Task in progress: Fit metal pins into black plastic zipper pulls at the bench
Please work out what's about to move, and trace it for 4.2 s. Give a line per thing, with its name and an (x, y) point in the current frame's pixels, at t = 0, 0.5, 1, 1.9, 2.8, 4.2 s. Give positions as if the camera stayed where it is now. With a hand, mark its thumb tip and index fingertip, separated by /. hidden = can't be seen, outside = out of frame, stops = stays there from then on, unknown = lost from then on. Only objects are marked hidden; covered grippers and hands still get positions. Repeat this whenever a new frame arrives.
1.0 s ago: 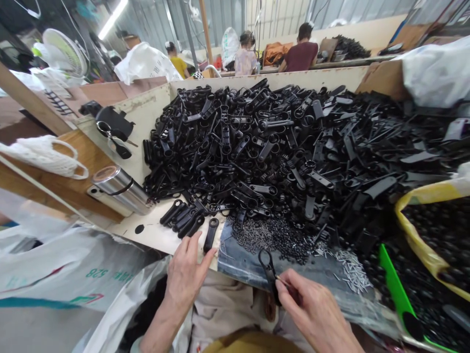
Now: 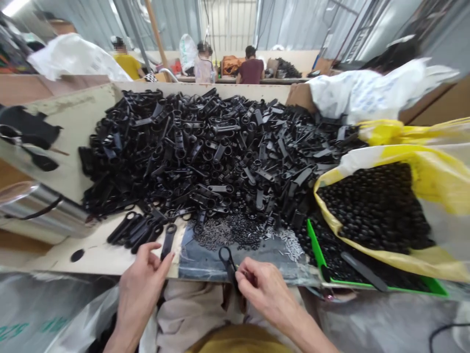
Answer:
black plastic zipper pull with ring: (231, 269) (206, 267) (214, 266) (214, 272) (226, 279) (218, 269)
thin metal awl tool: (244, 274) (248, 238) (251, 211) (284, 247) (250, 267) hidden
left hand: (173, 252)/(163, 251) (213, 248)/(216, 251) (218, 257)/(221, 250) (218, 252)/(227, 246) (236, 281)/(235, 263) (214, 279)/(216, 253)
right hand: (243, 274)/(244, 286) (250, 252)/(255, 266) (252, 214)/(252, 220) (277, 247)/(273, 246) (240, 264)/(234, 267) (218, 262)/(215, 258)

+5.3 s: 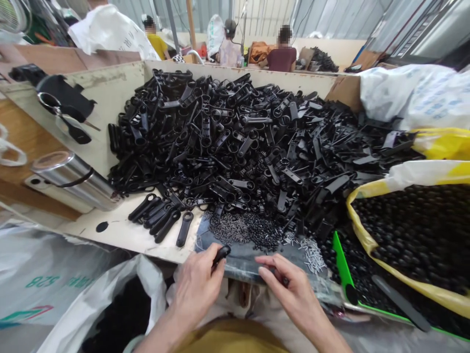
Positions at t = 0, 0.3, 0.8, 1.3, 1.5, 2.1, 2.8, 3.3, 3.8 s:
black plastic zipper pull with ring: (218, 258) (229, 245) (233, 248) (213, 248) (214, 249) (218, 244) (217, 247) (226, 247) (238, 250)
thin metal awl tool: (275, 272) (283, 269) (264, 249) (258, 243) (257, 244) (264, 245) (265, 252) (270, 258) (281, 269)
left hand: (221, 260)/(225, 255) (226, 245)/(232, 244) (239, 246)/(238, 252) (234, 244)/(227, 243) (233, 246)/(227, 242) (239, 242)/(228, 234) (241, 244)/(230, 236) (247, 249)/(239, 241) (257, 254)/(252, 245)
right hand: (261, 269)/(253, 264) (272, 260)/(265, 264) (265, 247)/(260, 254) (237, 243)/(232, 250) (237, 244)/(231, 255) (243, 243)/(237, 252) (243, 247)/(238, 260) (249, 253)/(244, 257) (261, 262)/(258, 262)

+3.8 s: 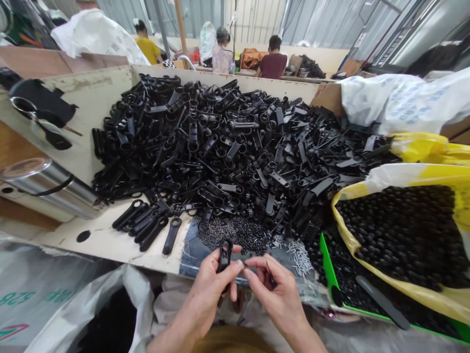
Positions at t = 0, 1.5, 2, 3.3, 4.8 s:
black plastic zipper pull with ring: (225, 257) (221, 263) (222, 263) (236, 275) (222, 258)
thin metal awl tool: (267, 275) hidden hidden hidden (236, 309)
left hand: (243, 260)/(239, 251) (225, 262)/(230, 264) (225, 262)/(229, 262) (250, 268)/(243, 256) (217, 249)/(224, 240)
right hand: (247, 268)/(245, 268) (247, 277)/(237, 267) (243, 276)/(229, 269) (318, 201)/(310, 204) (241, 283)/(227, 275)

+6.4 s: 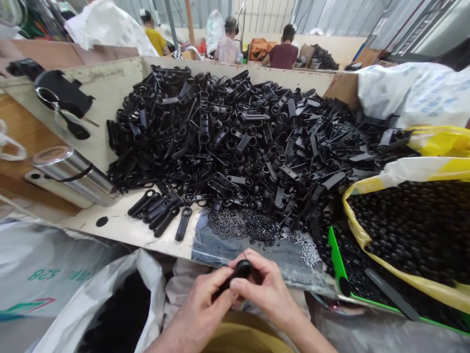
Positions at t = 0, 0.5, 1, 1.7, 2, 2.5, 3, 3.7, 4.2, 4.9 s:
black plastic zipper pull with ring: (232, 277) (238, 275) (248, 286) (238, 268) (237, 276) (238, 282) (213, 253) (172, 222) (178, 219) (175, 228)
black plastic zipper pull with ring: hidden hidden hidden hidden hidden hidden hidden hidden (267, 201) (203, 264)
thin metal awl tool: (248, 263) (263, 268) (273, 279) (265, 266) (260, 286) (259, 291) (247, 262) (212, 214) (287, 197) (212, 214)
left hand: (238, 284)/(248, 273) (238, 282)/(244, 291) (244, 293)/(247, 305) (242, 281)/(241, 277) (250, 293)/(251, 261) (253, 291)/(258, 268) (212, 259)/(214, 239) (179, 224)/(180, 209) (195, 226)/(194, 207) (213, 241)/(216, 240)
right hand: (230, 280)/(231, 273) (239, 275)/(235, 271) (246, 289)/(245, 288) (241, 272)/(241, 275) (241, 283)/(243, 287) (241, 286)/(240, 289) (227, 259)/(226, 251) (222, 211)/(214, 214) (267, 198)/(258, 199) (221, 211)/(218, 215)

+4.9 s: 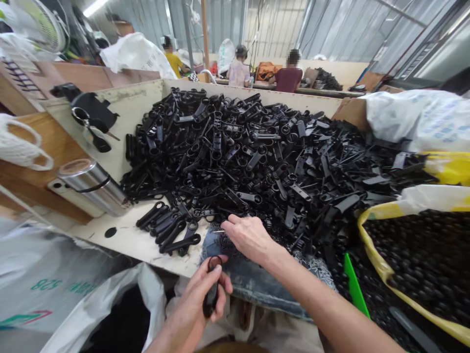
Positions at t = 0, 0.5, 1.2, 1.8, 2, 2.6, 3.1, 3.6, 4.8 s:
black plastic zipper pull with ring: (211, 287) (213, 282) (247, 302) (250, 293) (250, 297) (246, 307) (254, 303) (239, 318) (234, 266)
thin metal awl tool: (221, 231) (241, 233) (281, 296) (281, 309) (276, 313) (274, 295) (271, 296) hidden (290, 290)
left hand: (224, 263)/(225, 260) (216, 262)/(228, 263) (257, 284)/(261, 282) (255, 297)/(263, 298) (259, 294)/(262, 300) (260, 302)/(264, 292) (251, 306)/(258, 274) (257, 315)/(260, 299) (230, 265)/(235, 265)
right hand: (230, 229)/(227, 233) (240, 232)/(235, 232) (263, 289)/(255, 272) (262, 294)/(259, 286) (263, 298)/(257, 292) (265, 288)/(249, 280) (259, 294)/(246, 299) (254, 287)/(240, 282) (278, 281)/(269, 278)

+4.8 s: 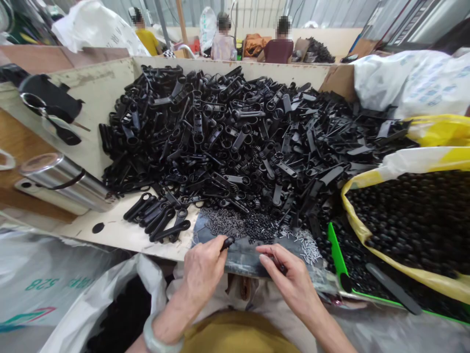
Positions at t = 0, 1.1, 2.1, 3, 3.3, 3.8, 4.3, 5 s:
black plastic zipper pull with ring: (224, 246) (224, 256) (231, 263) (234, 279) (234, 271) (227, 264) stops
thin metal awl tool: (275, 261) (265, 258) (272, 270) (256, 276) (256, 274) (236, 274) (237, 269) (236, 268)
left hand: (220, 246)/(225, 246) (241, 251)/(238, 260) (249, 260)/(241, 266) (246, 291)/(247, 277) (240, 283)/(241, 266) (234, 269)/(236, 266) (233, 269)/(234, 263) (230, 264)/(235, 260)
right hand: (263, 254)/(256, 253) (250, 249)/(245, 257) (253, 264)/(249, 265) (245, 270)/(239, 265) (244, 267)/(241, 276) (245, 280)/(232, 265) (251, 276)/(234, 269) (251, 277)/(233, 267)

